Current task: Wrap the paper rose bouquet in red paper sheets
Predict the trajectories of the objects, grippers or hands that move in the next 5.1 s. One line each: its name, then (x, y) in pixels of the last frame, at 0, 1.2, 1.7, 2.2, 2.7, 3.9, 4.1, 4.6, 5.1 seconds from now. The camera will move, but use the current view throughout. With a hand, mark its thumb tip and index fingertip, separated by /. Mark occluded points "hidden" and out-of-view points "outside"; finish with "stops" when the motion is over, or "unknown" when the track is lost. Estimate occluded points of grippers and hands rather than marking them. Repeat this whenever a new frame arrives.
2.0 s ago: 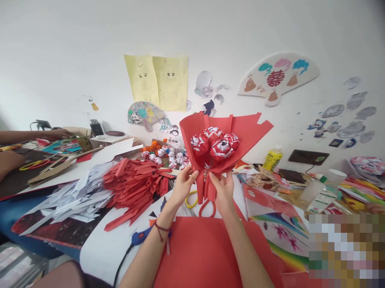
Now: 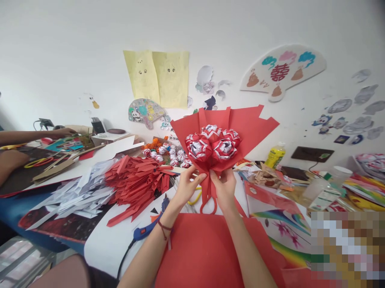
paper rose bouquet in red wrapping paper: (213, 146) (213, 148) (211, 145) (215, 151) (219, 150) (219, 138) (211, 132) (210, 127) (222, 136)
left hand: (206, 174)/(207, 168) (205, 172)/(203, 171) (204, 172)/(203, 175) (201, 173)/(199, 174) (205, 168)/(204, 168) (212, 160)/(210, 167) (208, 154)/(209, 162) (203, 152)/(203, 157) (204, 158)/(204, 163)
right hand: (211, 169)/(219, 160) (208, 173)/(208, 171) (208, 174)/(208, 172) (203, 175)/(206, 170) (211, 166)/(212, 167) (213, 165)/(216, 174) (207, 176)/(210, 161) (211, 162)/(210, 155) (205, 163)/(209, 154)

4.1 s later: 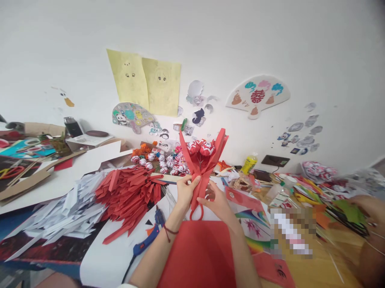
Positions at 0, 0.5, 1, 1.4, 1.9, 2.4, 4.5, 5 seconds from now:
paper rose bouquet in red wrapping paper: (202, 155) (202, 154) (212, 162) (219, 161) (224, 163) (221, 171) (211, 180) (210, 178)
left hand: (200, 177)/(200, 182) (197, 178)/(196, 181) (197, 182)/(196, 186) (199, 189)/(200, 186) (201, 196)/(204, 193) (195, 189)/(196, 189) (191, 197)/(193, 197) (193, 195)/(193, 197)
right hand: (199, 197)/(201, 181) (203, 187)/(201, 177) (197, 185)/(200, 175) (202, 187)/(204, 179) (205, 191)/(204, 188) (202, 193)/(208, 180) unknown

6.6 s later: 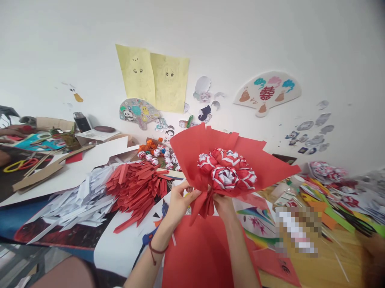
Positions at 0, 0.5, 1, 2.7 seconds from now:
paper rose bouquet in red wrapping paper: (224, 168) (219, 170) (219, 169) (213, 166)
right hand: (212, 192)/(211, 184) (208, 192)/(213, 182) (208, 190)/(213, 183) (206, 191)/(201, 182)

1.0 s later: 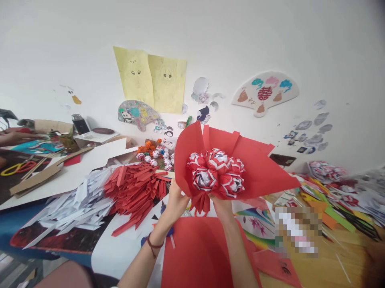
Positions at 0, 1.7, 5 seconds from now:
left hand: (195, 189)/(194, 184) (200, 191)/(200, 191) unknown
right hand: (207, 191)/(211, 184) (205, 193)/(200, 183) unknown

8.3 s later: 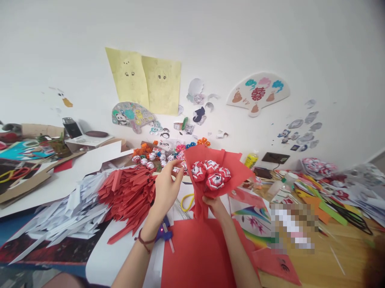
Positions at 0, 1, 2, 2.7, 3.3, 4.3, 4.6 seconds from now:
paper rose bouquet in red wrapping paper: (212, 175) (215, 171) (212, 166) (213, 167) (220, 165) (217, 159) (217, 158)
left hand: (183, 169)/(182, 163) (199, 190)/(194, 184) (200, 187)/(199, 188) (202, 191)/(202, 193) (202, 186)/(202, 188) (199, 186)/(201, 188) (198, 187)/(199, 186)

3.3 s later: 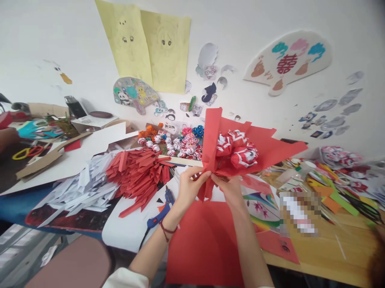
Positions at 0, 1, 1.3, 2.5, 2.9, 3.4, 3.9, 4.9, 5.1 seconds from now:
paper rose bouquet in red wrapping paper: (232, 150) (229, 144) (229, 142) (226, 145) (233, 149) (234, 150) (227, 146) (231, 148) (231, 148)
right hand: (211, 174)/(212, 168) (217, 175)/(219, 181) (218, 175)/(220, 181) (215, 176)/(215, 176) (216, 176)/(217, 174) (214, 176)/(218, 180) (214, 179)/(214, 182) stops

